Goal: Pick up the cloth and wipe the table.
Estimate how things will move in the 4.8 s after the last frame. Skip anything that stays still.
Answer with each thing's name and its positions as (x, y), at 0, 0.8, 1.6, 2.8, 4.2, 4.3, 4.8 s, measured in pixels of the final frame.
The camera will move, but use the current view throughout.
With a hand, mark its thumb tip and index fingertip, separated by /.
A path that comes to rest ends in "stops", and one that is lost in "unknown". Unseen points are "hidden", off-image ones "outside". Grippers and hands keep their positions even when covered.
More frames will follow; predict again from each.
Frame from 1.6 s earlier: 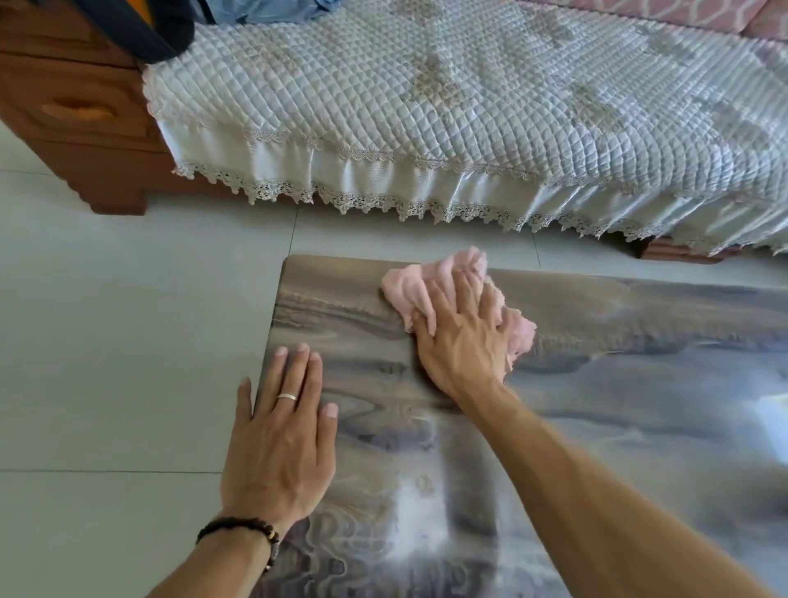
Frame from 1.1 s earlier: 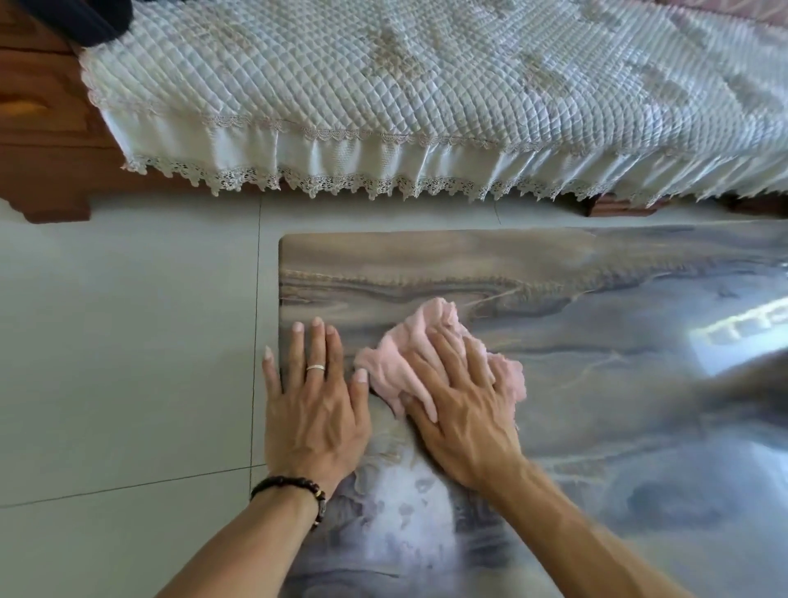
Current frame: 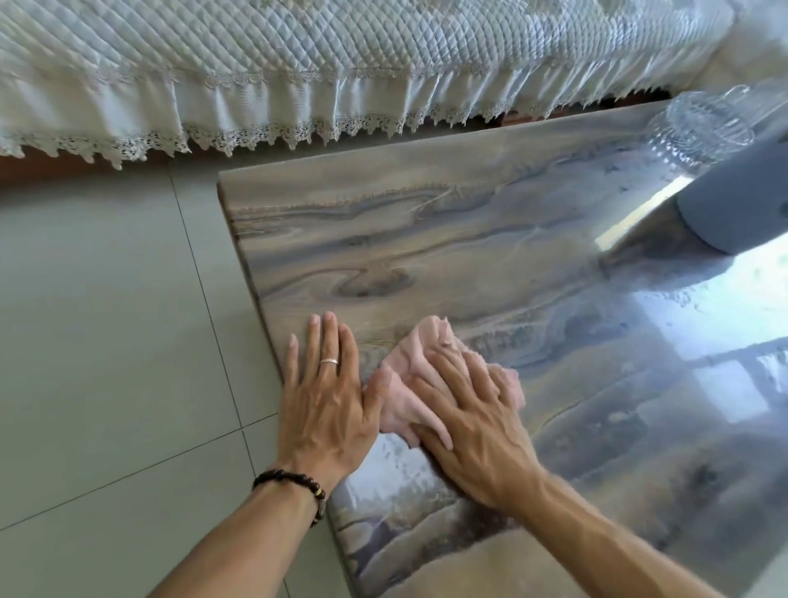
pink cloth: (443, 376) (465, 411) (486, 469) (580, 543) outside (685, 551) (575, 527)
left hand: (383, 360)/(341, 328) (395, 368)/(345, 329) (432, 506)/(387, 422) outside/(437, 523) (545, 574)/(478, 487) (550, 575)/(483, 488) (533, 560)/(483, 481)
right hand: (410, 421)/(401, 370) (437, 436)/(438, 382) (454, 485)/(457, 431) (539, 536)/(548, 490) outside/(619, 568) (664, 535)/(668, 494) (541, 535)/(553, 490)

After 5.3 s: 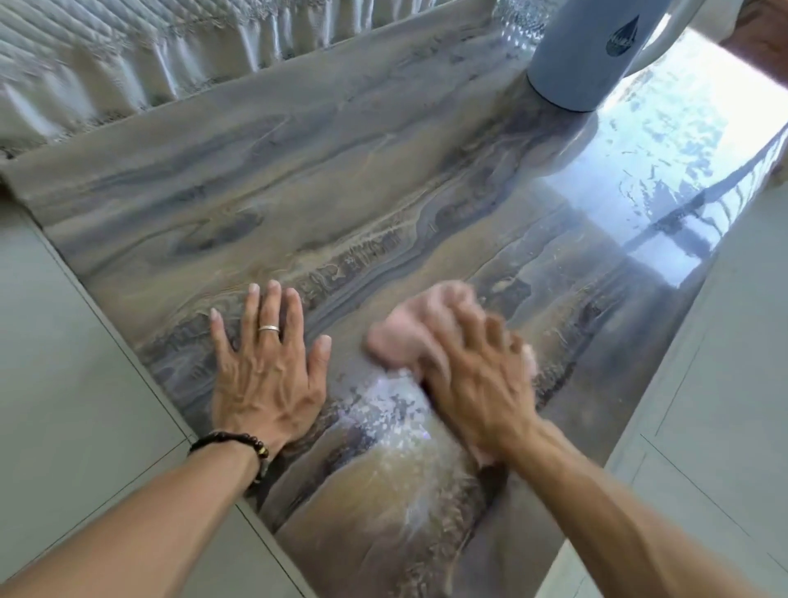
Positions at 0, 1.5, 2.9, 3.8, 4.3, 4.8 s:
pink cloth: (449, 339) (371, 200) (277, 118) (233, 92) (314, 89) (337, 70)
left hand: (324, 334)/(289, 290) (237, 256)/(205, 232) (168, 151)/(135, 152) (166, 164)/(113, 170) (234, 134)/(201, 129) (236, 138)/(203, 133)
right hand: (425, 349)/(431, 307) (339, 199)/(354, 176) (253, 127)/(253, 97) (209, 103)/(203, 72) (306, 96)/(296, 69) (315, 68)/(328, 45)

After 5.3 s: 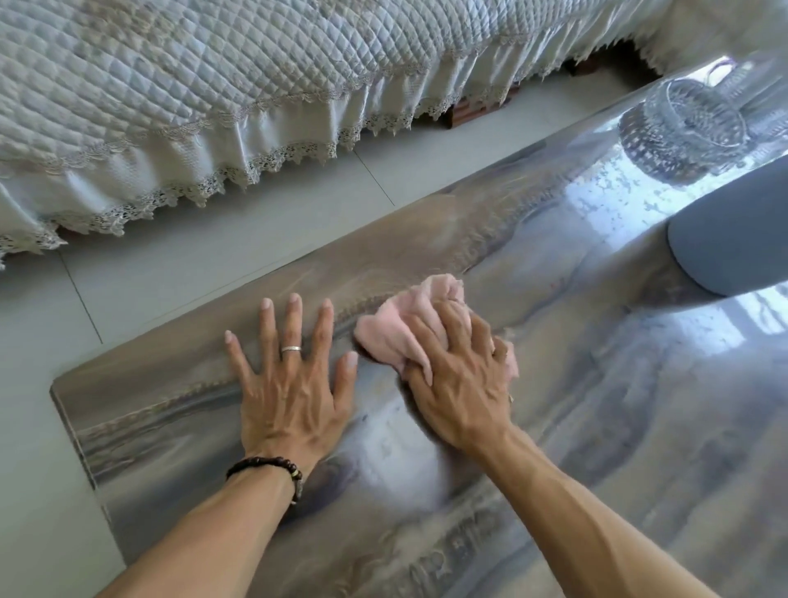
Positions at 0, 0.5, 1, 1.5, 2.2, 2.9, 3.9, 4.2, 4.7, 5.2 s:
pink cloth: (435, 332) (522, 375) (538, 417) (545, 459) (561, 560) outside outside outside outside outside
left hand: (349, 353)/(323, 311) (369, 366)/(351, 322) (450, 482)/(417, 433) (468, 486)/(424, 439) outside/(453, 528) outside/(479, 568) outside outside outside outside
right hand: (407, 364)/(408, 320) (496, 388)/(507, 341) (504, 426)/(513, 383) (530, 503)/(512, 448) outside/(520, 545) outside outside outside outside outside

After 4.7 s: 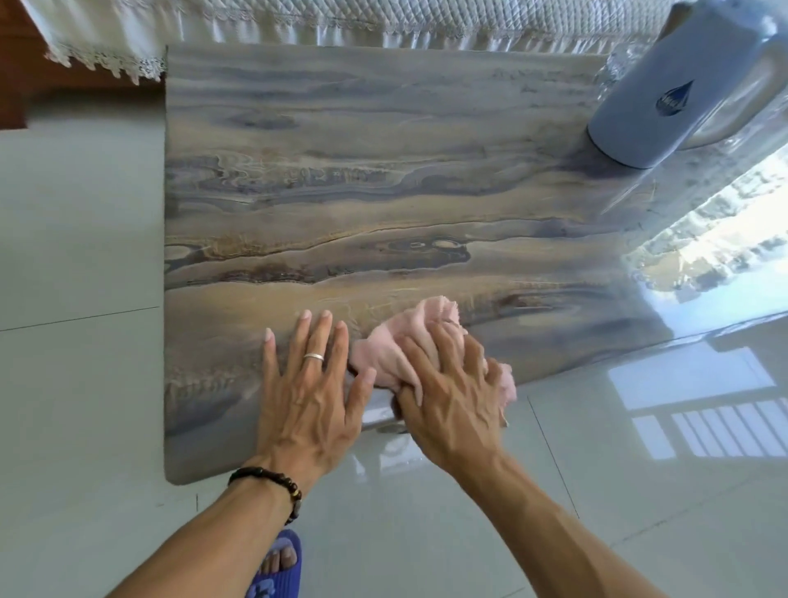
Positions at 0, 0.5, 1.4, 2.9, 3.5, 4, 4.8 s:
pink cloth: (432, 354) (507, 326) (511, 249) (469, 149) (431, 154) (426, 100) (380, 78)
left hand: (368, 361)/(338, 332) (431, 308)/(402, 279) (392, 235)/(363, 219) (380, 172)/(358, 170) (372, 136)/(339, 135) (360, 103)/(329, 104) (341, 74)/(312, 84)
right hand: (403, 381)/(399, 343) (494, 351)/(484, 315) (490, 245)/(496, 224) (439, 147)/(446, 120) (409, 179)/(394, 150) (393, 101)/(395, 77) (355, 93)/(348, 75)

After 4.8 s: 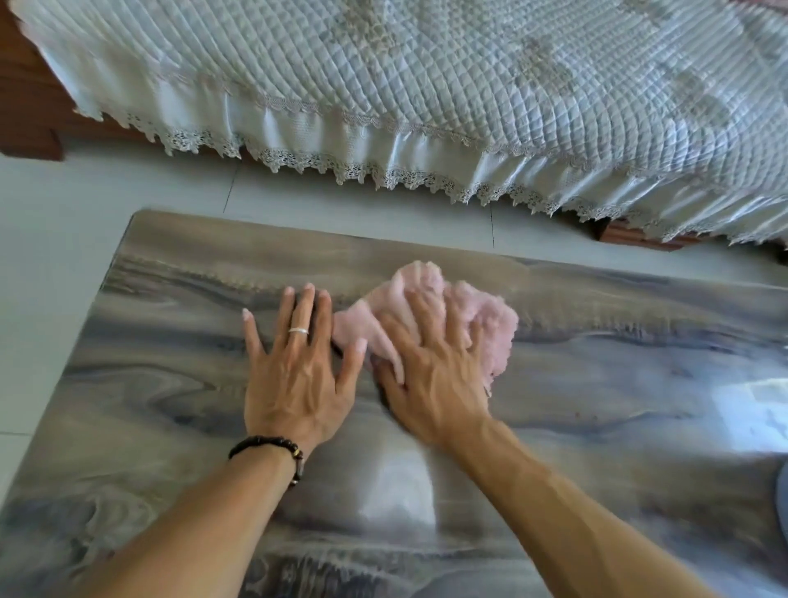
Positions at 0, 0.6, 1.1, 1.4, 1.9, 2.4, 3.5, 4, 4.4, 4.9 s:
pink cloth: (428, 328) (480, 267) (544, 294) (539, 296) (619, 298) (613, 330) (631, 446) (598, 570) (621, 591) outside
left hand: (359, 335)/(323, 301) (362, 332)/(336, 297) (464, 338)/(434, 309) (463, 341)/(429, 313) (468, 336)/(435, 302) (479, 338)/(437, 298) (484, 539)/(453, 471) (504, 551)/(457, 472) (517, 563)/(463, 468) outside
right hand: (378, 349)/(381, 305) (432, 253)/(442, 227) (515, 299)/(516, 253) (497, 315)/(494, 281) (578, 303)/(581, 264) (562, 327)/(572, 299) (579, 451)/(595, 398) outside/(538, 545) outside/(578, 546) outside/(591, 539)

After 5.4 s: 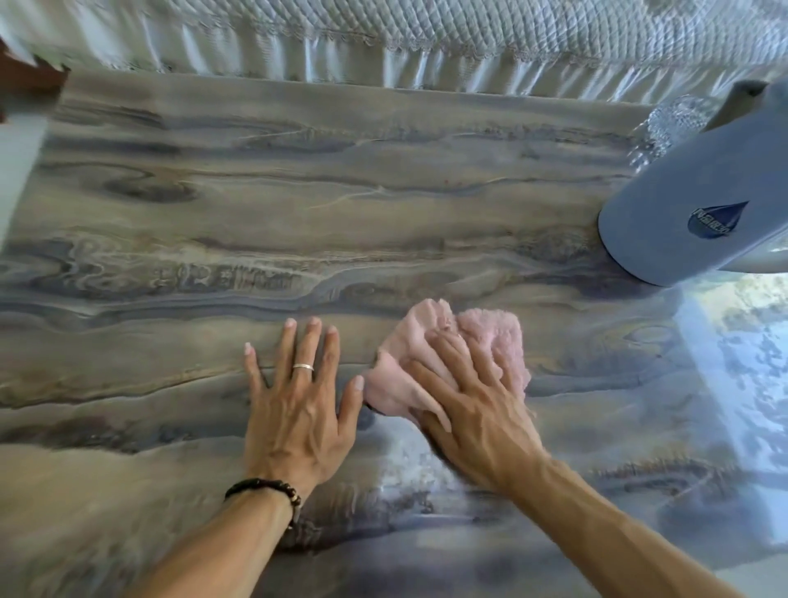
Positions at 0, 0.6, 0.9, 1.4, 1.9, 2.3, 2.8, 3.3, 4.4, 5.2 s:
pink cloth: (449, 364) (497, 349) (509, 401) (446, 490) (449, 595) (553, 562) (619, 479) (529, 405) (541, 262) (466, 206)
left hand: (356, 377)/(327, 342) (358, 373)/(333, 337) (333, 458)/(319, 410) (337, 520)/(313, 458) outside/(294, 529) outside/(375, 527) (471, 533)/(430, 456) (415, 422)/(386, 376) (435, 295)/(402, 282) (401, 212)/(374, 207)
right hand: (417, 403)/(406, 356) (449, 349)/(456, 312) (473, 397)/(475, 355) (398, 522)/(398, 458) outside/(396, 591) outside/(510, 541) (568, 480)/(569, 432) (479, 417)/(486, 364) (494, 266)/(496, 239) (436, 220)/(431, 196)

